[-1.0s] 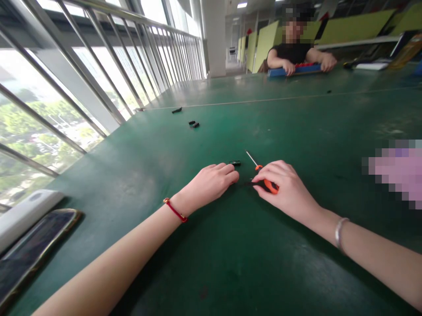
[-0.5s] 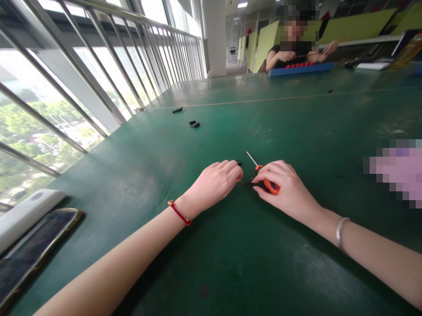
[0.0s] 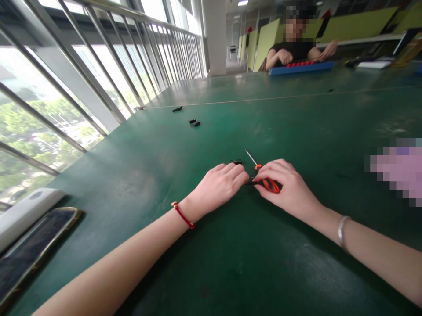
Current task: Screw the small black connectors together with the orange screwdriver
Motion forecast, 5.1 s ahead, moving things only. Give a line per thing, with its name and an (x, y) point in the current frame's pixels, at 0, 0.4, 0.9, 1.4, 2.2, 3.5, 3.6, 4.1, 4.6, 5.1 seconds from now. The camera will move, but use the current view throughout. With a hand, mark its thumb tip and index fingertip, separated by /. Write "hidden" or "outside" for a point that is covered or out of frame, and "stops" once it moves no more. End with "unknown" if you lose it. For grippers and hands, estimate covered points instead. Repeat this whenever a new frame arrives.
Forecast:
small black connector: (253, 183) (253, 182) (253, 180) (254, 180) (238, 176) stops
left hand: (244, 182)/(242, 182) (248, 186)/(243, 185) (246, 186)/(247, 183) (253, 187)/(252, 180) (238, 178)/(238, 178) stops

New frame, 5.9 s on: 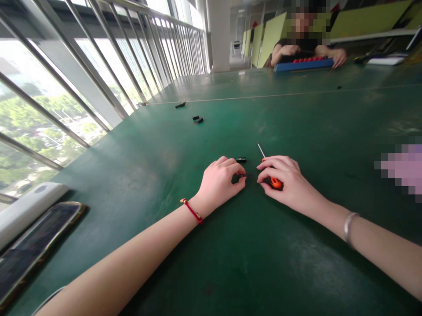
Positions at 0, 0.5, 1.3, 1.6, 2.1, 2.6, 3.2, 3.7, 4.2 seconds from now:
small black connector: (243, 176) (244, 176) (250, 183) (251, 183) (251, 182) (249, 175) (239, 153) (240, 155) (241, 157)
left hand: (243, 178)/(243, 178) (244, 179)/(244, 179) (249, 186)/(250, 185) (250, 187)/(250, 186) (250, 185)/(251, 185) (248, 180)/(248, 179) (240, 155)/(239, 155) (239, 158)/(238, 157) (240, 160)/(239, 159)
right hand: (265, 183)/(262, 184) (264, 182)/(264, 184) (265, 178)/(265, 182) (264, 181)/(264, 185) (263, 181)/(263, 185) (266, 178)/(257, 175) (271, 173)/(263, 170) (269, 175)/(262, 174) (266, 180)/(261, 175)

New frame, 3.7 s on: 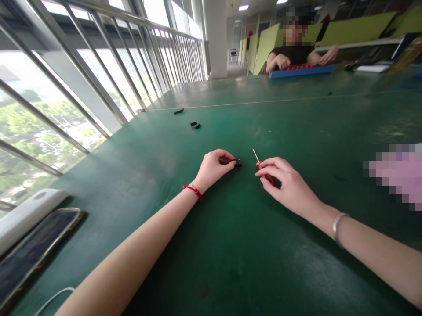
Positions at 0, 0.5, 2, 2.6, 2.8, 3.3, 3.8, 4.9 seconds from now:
orange screwdriver: (262, 169) (262, 171) (267, 185) (270, 186) (271, 185) (272, 184) stops
small black connector: (237, 164) (238, 165) (228, 164) (228, 166) stops
right hand: (263, 179)/(257, 178) (260, 184)/(256, 179) (263, 189)/(264, 192) (265, 188)/(267, 191) (267, 187)/(268, 190) (266, 186)/(267, 190) (267, 184)/(266, 173) (269, 182)/(271, 168)

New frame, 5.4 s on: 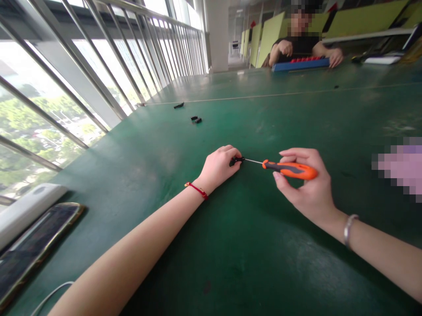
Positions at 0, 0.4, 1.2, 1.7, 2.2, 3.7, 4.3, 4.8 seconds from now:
right hand: (275, 174)/(280, 158) (274, 176)/(281, 155) (271, 175)/(274, 169) (274, 175)/(282, 157) (273, 174)/(277, 160) (273, 174)/(276, 160) (273, 176)/(280, 158) (272, 174)/(273, 166)

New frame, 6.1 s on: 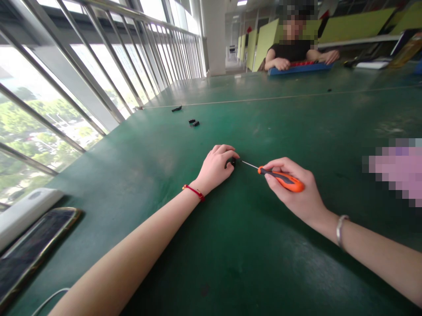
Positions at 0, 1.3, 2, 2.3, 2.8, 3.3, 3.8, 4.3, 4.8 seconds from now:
orange screwdriver: (274, 176) (276, 176) (276, 169) (277, 175) (276, 177) (277, 168) (277, 176) (276, 172) (277, 169)
right hand: (267, 177)/(265, 174) (269, 176)/(272, 170) (271, 176)/(277, 160) (270, 177)/(275, 166) (267, 178)/(268, 172) (273, 173)/(281, 160) (268, 175)/(271, 170) (269, 176)/(275, 162) (271, 174)/(278, 162)

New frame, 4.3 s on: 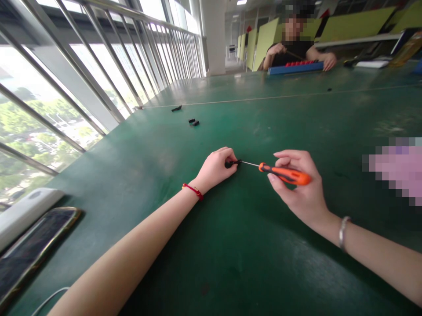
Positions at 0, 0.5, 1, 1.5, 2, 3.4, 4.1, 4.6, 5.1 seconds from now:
orange screwdriver: (276, 171) (276, 168) (277, 173) (277, 174) (277, 175) (278, 165) (279, 175) (273, 183) (272, 182)
right hand: (269, 175)/(275, 161) (270, 174)/(277, 162) (269, 174)/(274, 165) (269, 173)/(272, 166) (268, 175)/(273, 166) (272, 175)/(280, 157) (271, 174)/(274, 173) (267, 185)/(269, 185) (264, 185)/(267, 182)

